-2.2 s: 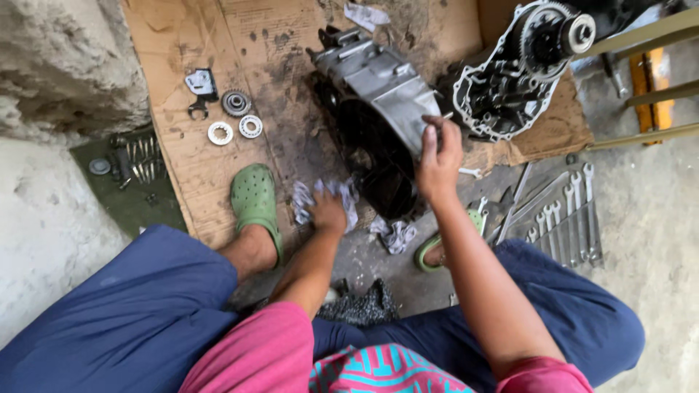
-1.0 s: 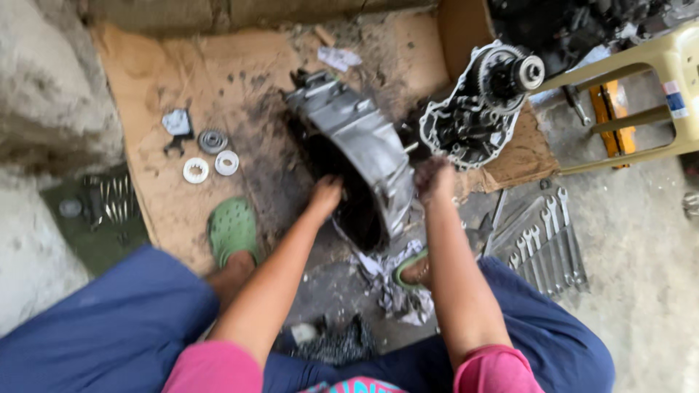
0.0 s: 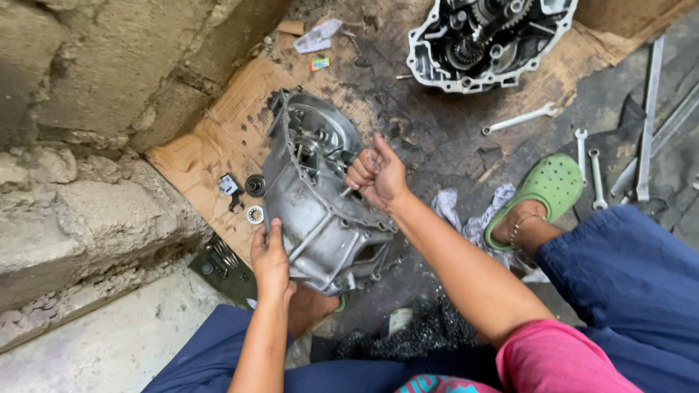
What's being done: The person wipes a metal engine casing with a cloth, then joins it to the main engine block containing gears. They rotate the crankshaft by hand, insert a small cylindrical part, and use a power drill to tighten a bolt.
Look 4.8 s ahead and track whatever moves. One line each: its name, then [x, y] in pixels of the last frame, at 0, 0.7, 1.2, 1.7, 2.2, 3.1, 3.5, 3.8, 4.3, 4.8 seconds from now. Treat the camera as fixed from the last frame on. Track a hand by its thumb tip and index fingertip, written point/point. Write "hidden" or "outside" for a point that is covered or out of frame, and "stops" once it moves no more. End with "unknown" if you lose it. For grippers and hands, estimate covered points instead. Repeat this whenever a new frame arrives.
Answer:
silver metal engine casing half: [322, 196] [326, 220] [336, 239] [292, 208] [256, 142] [265, 154] [292, 175] [326, 182] [343, 191] [332, 173]
left hand: [275, 221]/[275, 218] [281, 251]/[286, 246] [283, 238]/[282, 237] [223, 151]/[231, 178] [220, 64]/[221, 93] [222, 114]/[227, 135] [237, 158]/[241, 174] [271, 206]/[279, 209] [274, 208]/[280, 210] [248, 133]/[251, 145]
right hand: [380, 132]/[380, 169] [395, 158]/[390, 192] [429, 203]/[418, 238] [338, 189]/[330, 214] [235, 150]/[252, 163] [230, 143]/[242, 158] [261, 178]/[275, 194] [288, 198]/[298, 210] [381, 133]/[400, 120] [403, 149]/[402, 154]

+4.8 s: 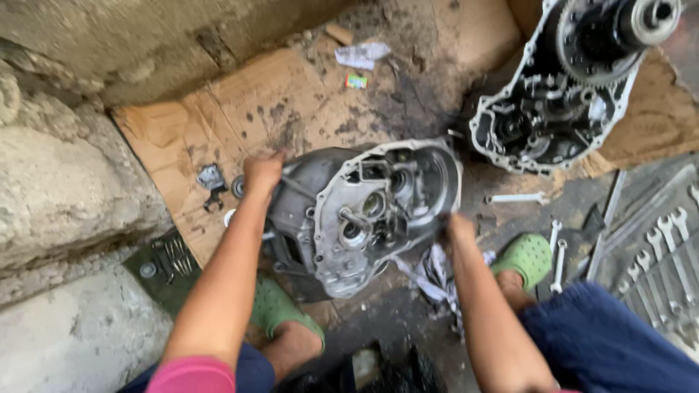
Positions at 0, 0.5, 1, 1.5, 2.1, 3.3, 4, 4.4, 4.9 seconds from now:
silver metal engine casing half: [366, 213] [362, 174] [364, 173] [358, 160] [360, 145] [314, 132] [317, 102] stops
left hand: [290, 143]/[283, 155] [374, 48]/[357, 49] [406, 37]/[387, 55] unknown
right hand: [440, 209]/[437, 213] [389, 225]/[385, 227] [378, 214]/[376, 211] [378, 205]/[379, 202] [417, 199]/[429, 195] [374, 190]/[375, 191] [547, 255]/[546, 239] outside outside

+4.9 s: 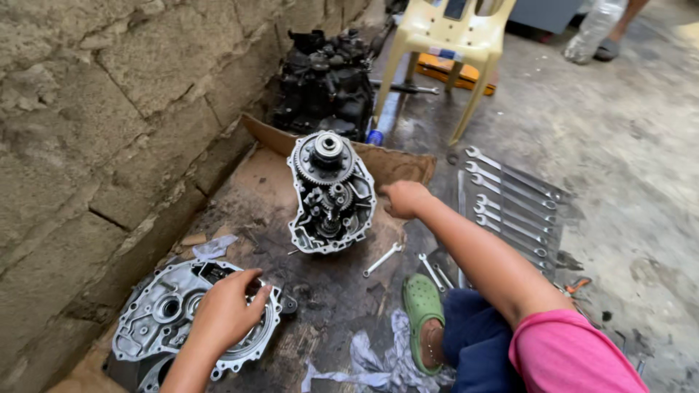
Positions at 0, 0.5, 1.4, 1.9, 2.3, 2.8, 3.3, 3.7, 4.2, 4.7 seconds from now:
left hand: [266, 290]/[257, 278] [283, 317]/[274, 297] [309, 241]/[302, 253] [340, 233]/[337, 238] [339, 234]/[343, 236] [350, 224]/[350, 225] [338, 224]/[348, 227] [335, 224]/[346, 225] [350, 226]/[354, 231] [372, 236]/[364, 225]
right hand: [389, 211]/[383, 197] [363, 188]/[356, 174] [355, 168]/[355, 160] [352, 160]/[357, 156] [355, 158]/[358, 154] [333, 175]/[333, 186] [334, 185]/[341, 199] [336, 184]/[335, 196] [334, 184]/[337, 199] [334, 183]/[340, 197]

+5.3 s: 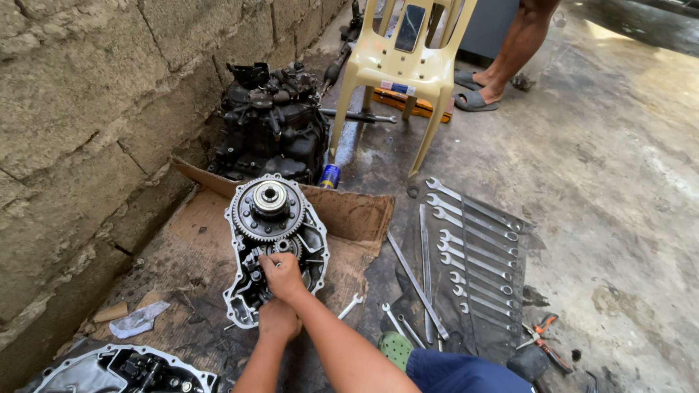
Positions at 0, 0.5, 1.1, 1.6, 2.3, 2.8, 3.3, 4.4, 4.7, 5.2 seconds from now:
engine block with exposed gears: [275, 251] [274, 250] [274, 250] [274, 251] [271, 251] [271, 250] [266, 277] [269, 384] outside [265, 376]
left hand: [297, 315]/[289, 310] [292, 316]/[288, 305] [277, 297]/[282, 299] [271, 300]/[278, 304] [276, 298]/[288, 296] [274, 286]/[286, 279] [262, 320]/[274, 310] outside outside outside
right hand: [260, 256]/[268, 271] [261, 256]/[268, 271] [260, 256]/[266, 271] [258, 257]/[264, 268] [256, 257]/[264, 273] [254, 256]/[263, 273] [240, 289]/[246, 305] outside outside outside

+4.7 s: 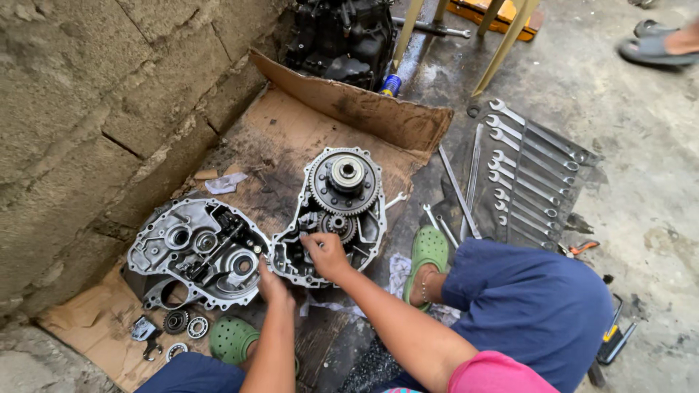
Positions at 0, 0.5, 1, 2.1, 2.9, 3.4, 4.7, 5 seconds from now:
silver metal engine casing half: [199, 251] [199, 251] [199, 251] [199, 251] [199, 251] [199, 251] [212, 255] [216, 261]
engine block with exposed gears: [332, 218] [331, 207] [331, 212] [330, 216] [345, 215] [348, 219] [317, 204] [318, 198]
left hand: [262, 258]/[278, 263] [261, 235]/[268, 258] [264, 230]/[268, 252] [264, 214]/[261, 233] [281, 189]/[274, 212] [284, 183]/[274, 203] [144, 224]/[127, 254] [145, 229]/[135, 269]
right hand: [303, 238]/[308, 247] [300, 230]/[305, 242] [353, 213]/[356, 205] [345, 190]/[343, 168] [376, 165]/[384, 165] [382, 172]/[393, 176] [318, 160]/[317, 156] [326, 162]/[325, 160]

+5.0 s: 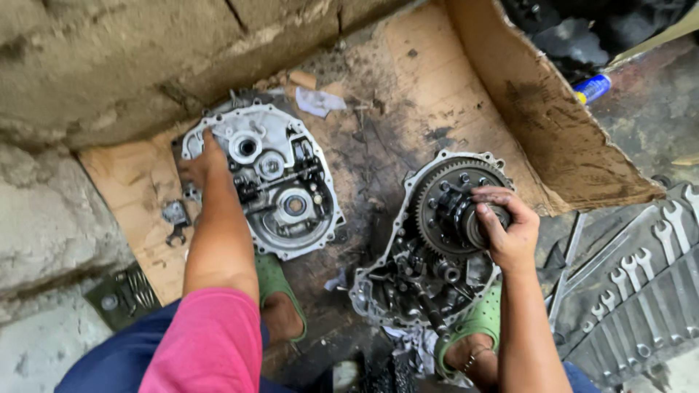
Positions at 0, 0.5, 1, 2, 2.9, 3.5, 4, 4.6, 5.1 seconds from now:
silver metal engine casing half: [265, 178] [269, 176] [280, 169] [357, 148] [351, 151] [335, 133] stops
engine block with exposed gears: [437, 246] [416, 240] [416, 240] [423, 249] [421, 260] [407, 254] [383, 259] [394, 240] [379, 252]
left hand: [206, 127]/[180, 165] [210, 126]/[175, 158] [232, 104]/[190, 130] [368, 51]/[331, 51] [311, 208]/[311, 200] [280, 179]/[276, 174] [287, 163]/[260, 163] [346, 147]/[334, 148] [302, 181]/[293, 184]
right hand: [480, 206]/[481, 202] [442, 212]/[441, 205] [441, 214]/[439, 207] [450, 239]/[451, 232] [457, 238]/[452, 228] [414, 250]/[411, 242] [377, 218]/[365, 210] [381, 176]/[370, 173] [337, 198]/[326, 197]

